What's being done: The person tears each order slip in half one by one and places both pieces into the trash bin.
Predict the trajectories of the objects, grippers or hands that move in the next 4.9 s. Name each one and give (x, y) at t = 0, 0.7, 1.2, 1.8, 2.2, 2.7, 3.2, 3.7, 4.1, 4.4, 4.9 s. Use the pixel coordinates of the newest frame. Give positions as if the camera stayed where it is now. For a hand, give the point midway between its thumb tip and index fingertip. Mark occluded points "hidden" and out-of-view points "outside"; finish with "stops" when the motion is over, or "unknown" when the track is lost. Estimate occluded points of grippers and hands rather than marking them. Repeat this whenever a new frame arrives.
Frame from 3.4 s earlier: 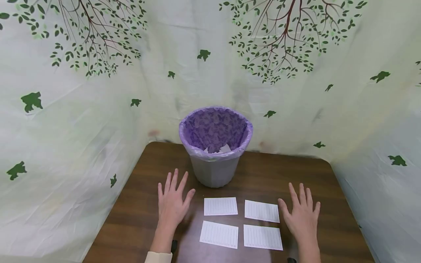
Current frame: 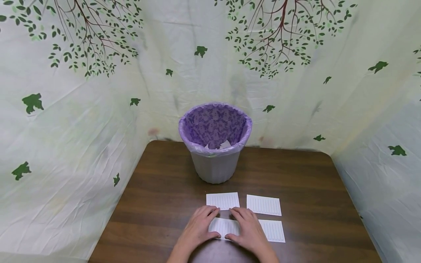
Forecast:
white lined order slip: (224, 229) (224, 228) (225, 228) (224, 227) (224, 227) (224, 228) (223, 229) (223, 230) (223, 228) (225, 225) (229, 220)
left hand: (214, 222) (216, 223) (218, 224) (218, 225) (218, 226) (217, 228) (216, 222) (216, 220) (217, 218) (219, 216) (222, 213)
right hand: (221, 222) (220, 223) (219, 225) (219, 225) (219, 224) (219, 226) (220, 226) (220, 223) (221, 220) (222, 217) (225, 213)

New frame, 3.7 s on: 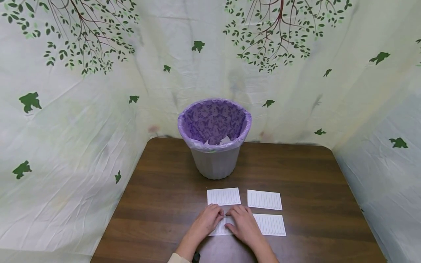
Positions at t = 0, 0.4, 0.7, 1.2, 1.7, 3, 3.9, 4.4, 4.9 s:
white lined order slip: (223, 226) (224, 223) (226, 221) (229, 215) (231, 212) (237, 216) (241, 219) (240, 218) (240, 214)
left hand: (217, 215) (218, 214) (220, 212) (222, 208) (224, 207) (227, 207) (228, 210) (229, 212) (230, 212)
right hand: (220, 219) (221, 215) (223, 213) (225, 209) (227, 207) (229, 208) (231, 207) stops

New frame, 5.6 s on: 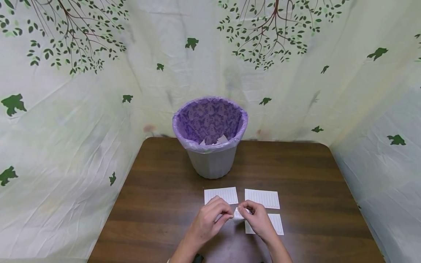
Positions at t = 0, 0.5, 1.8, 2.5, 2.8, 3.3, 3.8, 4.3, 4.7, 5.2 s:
white lined order slip: (238, 216) (244, 219) (237, 174) (231, 138) (227, 128) (219, 122) hidden hidden hidden hidden
torn half of order slip: hidden (224, 216) (207, 167) (208, 138) (203, 126) (200, 122) hidden hidden hidden hidden
left hand: (227, 214) (223, 211) (203, 163) (200, 126) (194, 114) (194, 113) (197, 119) (198, 120) (201, 125) (213, 143)
right hand: (232, 208) (239, 206) (235, 162) (229, 126) (226, 115) (218, 112) (215, 116) (217, 117) (221, 121) (233, 137)

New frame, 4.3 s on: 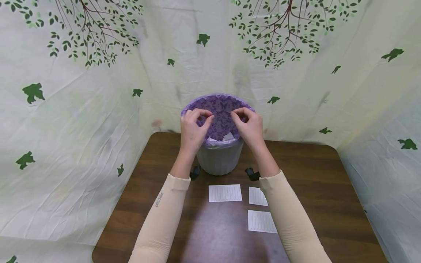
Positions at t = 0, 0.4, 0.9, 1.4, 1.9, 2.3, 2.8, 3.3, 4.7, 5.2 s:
left hand: (207, 116) (210, 121) (222, 139) (231, 162) (239, 177) (246, 191) (252, 208) (258, 214) (261, 219) (260, 216)
right hand: (225, 114) (230, 117) (241, 134) (253, 158) (257, 180) (260, 197) (261, 210) (262, 215) (260, 217) (260, 220)

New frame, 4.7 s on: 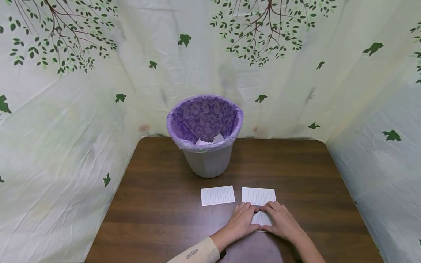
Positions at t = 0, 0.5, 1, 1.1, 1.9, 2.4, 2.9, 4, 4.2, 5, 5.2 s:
white lined order slip: (261, 220) (260, 222) (260, 225) (260, 225) (259, 220) (258, 214) (253, 208) (247, 215) (245, 215) (243, 217) (243, 218)
left hand: (254, 220) (252, 216) (251, 216) (250, 216) (250, 210) (248, 204) (244, 200) (236, 203) (235, 203) (231, 205) (231, 206)
right hand: (253, 218) (252, 221) (253, 221) (253, 220) (256, 211) (253, 205) (248, 201) (239, 204) (238, 204) (234, 205) (234, 205)

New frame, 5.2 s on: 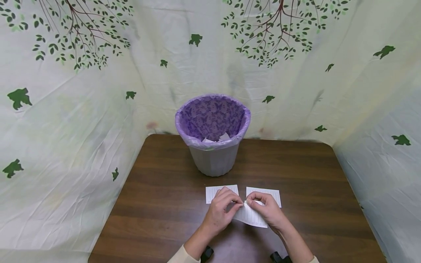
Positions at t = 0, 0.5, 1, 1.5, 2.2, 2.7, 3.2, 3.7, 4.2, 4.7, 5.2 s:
white lined order slip: (249, 215) (250, 213) (254, 213) (256, 211) (257, 210) (254, 200) (253, 190) (254, 176) (250, 161) (243, 145) (236, 132)
torn half of order slip: hidden hidden hidden hidden (229, 205) (226, 196) (222, 187) (222, 173) (221, 165) (215, 149) (211, 137)
left hand: (237, 204) (238, 204) (240, 207) (241, 210) (233, 202) (225, 190) (218, 179) (215, 167) (215, 158) (209, 140) (203, 126)
right hand: (240, 203) (241, 202) (243, 202) (244, 201) (248, 197) (246, 189) (247, 179) (250, 164) (246, 149) (239, 132) (231, 120)

